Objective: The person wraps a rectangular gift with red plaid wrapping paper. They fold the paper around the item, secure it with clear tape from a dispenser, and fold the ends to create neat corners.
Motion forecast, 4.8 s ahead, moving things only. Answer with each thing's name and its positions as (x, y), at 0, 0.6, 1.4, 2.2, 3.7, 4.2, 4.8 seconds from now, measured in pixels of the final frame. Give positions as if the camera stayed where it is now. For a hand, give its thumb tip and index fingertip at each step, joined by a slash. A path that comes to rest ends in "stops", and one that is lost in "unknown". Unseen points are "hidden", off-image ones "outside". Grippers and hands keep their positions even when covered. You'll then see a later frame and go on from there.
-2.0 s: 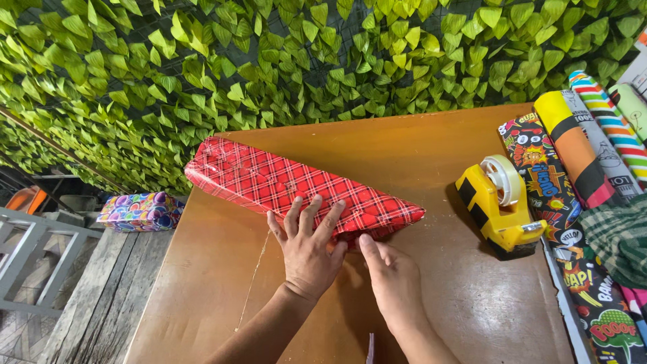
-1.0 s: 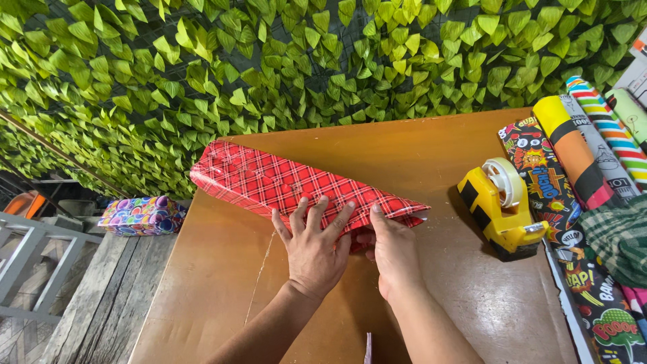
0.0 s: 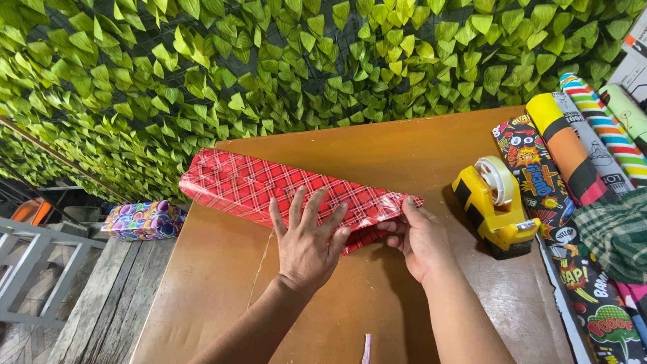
left hand: (348, 229)/(343, 207) (349, 225)/(345, 194) (353, 230)/(347, 176) (349, 233)/(350, 177) (329, 236)/(320, 200) (319, 245)/(323, 216) (321, 242)/(333, 210)
right hand: (410, 198)/(394, 205) (395, 206)/(380, 218) (361, 249)/(365, 232) (356, 240)/(359, 219) (335, 236)/(336, 235) (335, 235)/(332, 237) (333, 249)/(323, 243)

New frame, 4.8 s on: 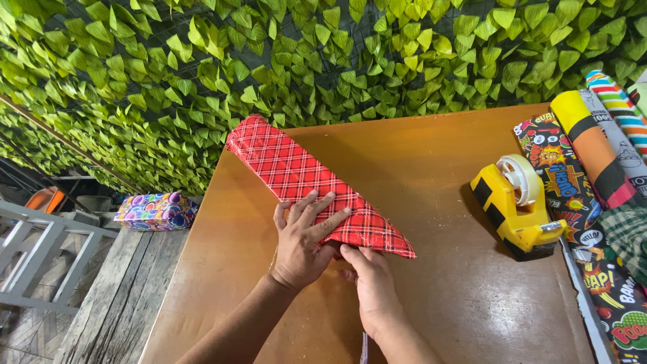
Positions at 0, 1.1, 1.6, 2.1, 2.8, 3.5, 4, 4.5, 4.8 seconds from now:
gift wrapped in red plaid paper: (306, 186) (307, 185) (308, 185) (307, 187) (316, 198) (333, 199) (339, 189) stops
left hand: (335, 242)/(348, 209) (332, 244)/(351, 213) (330, 246)/(354, 214) (330, 246)/(351, 215) (312, 254)/(321, 237) (310, 247)/(325, 228) (397, 277)/(406, 250) (510, 269)/(495, 228) (511, 252)/(502, 232)
right hand: (347, 249)/(337, 243) (363, 232)/(354, 234) (368, 235)/(357, 235) (404, 235)/(364, 247) (360, 242)/(354, 232) (373, 244)/(366, 226) (503, 230)/(555, 190) (519, 221)/(510, 234) (527, 222)/(518, 230)

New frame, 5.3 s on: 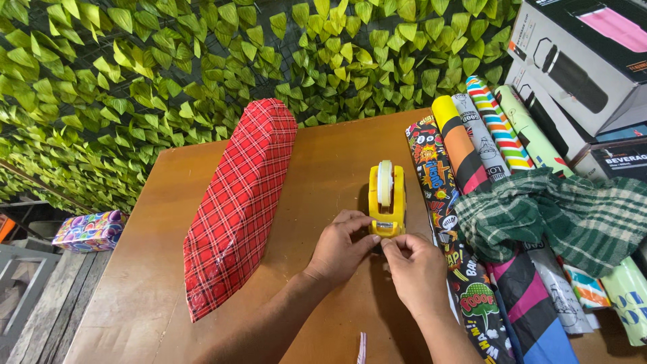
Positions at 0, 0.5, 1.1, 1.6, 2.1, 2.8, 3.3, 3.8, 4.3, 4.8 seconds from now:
piece of clear tape: (383, 238) (341, 258) (230, 305) (216, 274) (228, 242) stops
left hand: (375, 238)/(372, 222) (333, 238)/(344, 231) (218, 303)/(214, 304) (196, 285)/(194, 279) (181, 244)/(189, 239) (222, 247)/(220, 249) (223, 241)/(213, 253) (216, 247)/(205, 258) (219, 233)/(205, 226) (219, 242)/(214, 225)
right hand: (385, 243)/(388, 250) (346, 270)/(348, 266) (229, 311)/(240, 297) (230, 273)/(229, 275) (239, 238)/(245, 245) (237, 233)/(245, 243) (235, 233)/(244, 241) (238, 240)/(250, 241) (238, 240)/(252, 233) (220, 244)/(247, 233)

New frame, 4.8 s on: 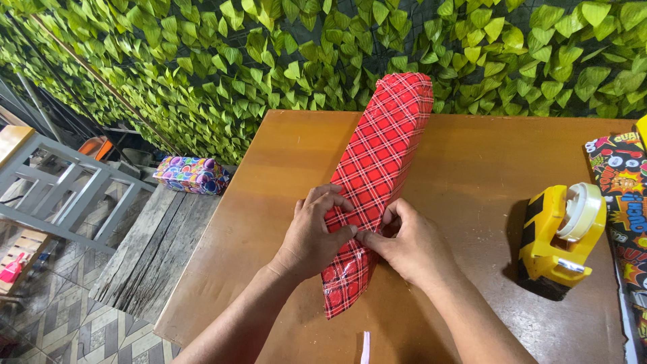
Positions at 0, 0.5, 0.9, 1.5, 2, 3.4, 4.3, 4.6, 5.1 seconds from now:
gift wrapped in red plaid paper: (375, 180) (373, 180) (374, 179) (373, 182) (373, 180) (396, 196) (391, 204) (368, 194) (364, 195)
left hand: (354, 232)/(349, 211) (354, 238)/(353, 217) (357, 244)/(352, 217) (355, 237)/(353, 215) (350, 237)/(352, 216) (396, 233)/(406, 207) (399, 220)/(416, 190) (392, 251)/(413, 221) (395, 263)/(422, 241)
right hand: (357, 236)/(382, 229) (398, 220)/(397, 223) (376, 252)/(377, 233) (386, 273)/(379, 227) (389, 265)/(361, 229) (464, 241)/(475, 209) (449, 213)/(455, 197) (473, 273)/(496, 256) (419, 262)/(404, 262)

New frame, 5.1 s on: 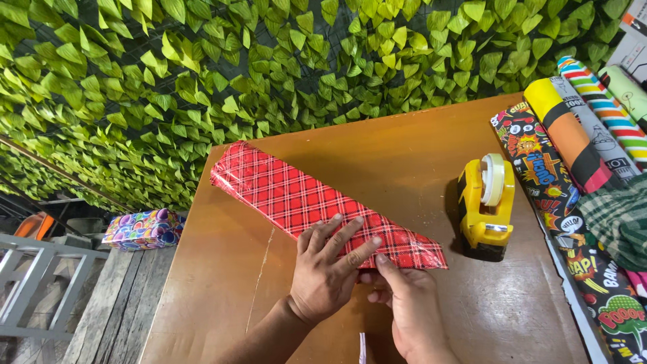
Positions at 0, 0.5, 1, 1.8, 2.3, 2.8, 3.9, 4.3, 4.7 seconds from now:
gift wrapped in red plaid paper: (315, 210) (314, 213) (318, 212) (318, 210) (318, 212) (310, 208) (310, 209) (305, 203) (303, 205)
left hand: (359, 265)/(375, 239) (365, 271)/(373, 251) (360, 281)/(372, 236) (359, 280)/(381, 246) (370, 271)/(378, 246) (362, 271)/(377, 249) (358, 272)/(374, 254) (361, 267)/(375, 241) (366, 260)/(369, 237)
right hand: (380, 258)/(369, 262) (381, 259)/(371, 260) (391, 279)/(390, 251) (378, 278)/(365, 255) (406, 241)/(392, 240) (426, 238)/(424, 231) (405, 230)/(412, 202) (385, 241)/(394, 219) (383, 238)/(390, 222)

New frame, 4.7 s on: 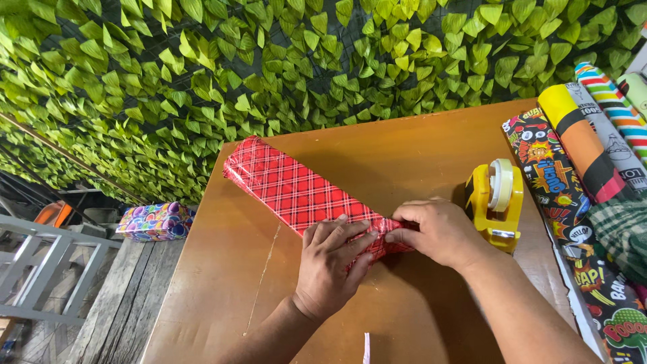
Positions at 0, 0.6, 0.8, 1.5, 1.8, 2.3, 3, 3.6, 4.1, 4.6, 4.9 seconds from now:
gift wrapped in red plaid paper: (308, 201) (308, 200) (311, 201) (300, 202) (305, 201) (307, 205) (321, 187) stops
left hand: (368, 258)/(372, 236) (366, 258)/(370, 229) (366, 257)/(370, 229) (341, 257)/(363, 217) (325, 258)/(322, 239) (321, 280)/(325, 241) (323, 242)/(317, 210) (345, 261)/(339, 222) (339, 259)/(343, 226) stops
right hand: (387, 238)/(395, 221) (384, 228)/(393, 220) (389, 231)/(398, 222) (374, 243)/(383, 232) (339, 262)/(348, 233) (351, 254)/(331, 245) (348, 228)/(335, 215) (366, 243)/(359, 232) (366, 252)/(353, 241) (382, 241)/(393, 231) (368, 232)/(363, 248)

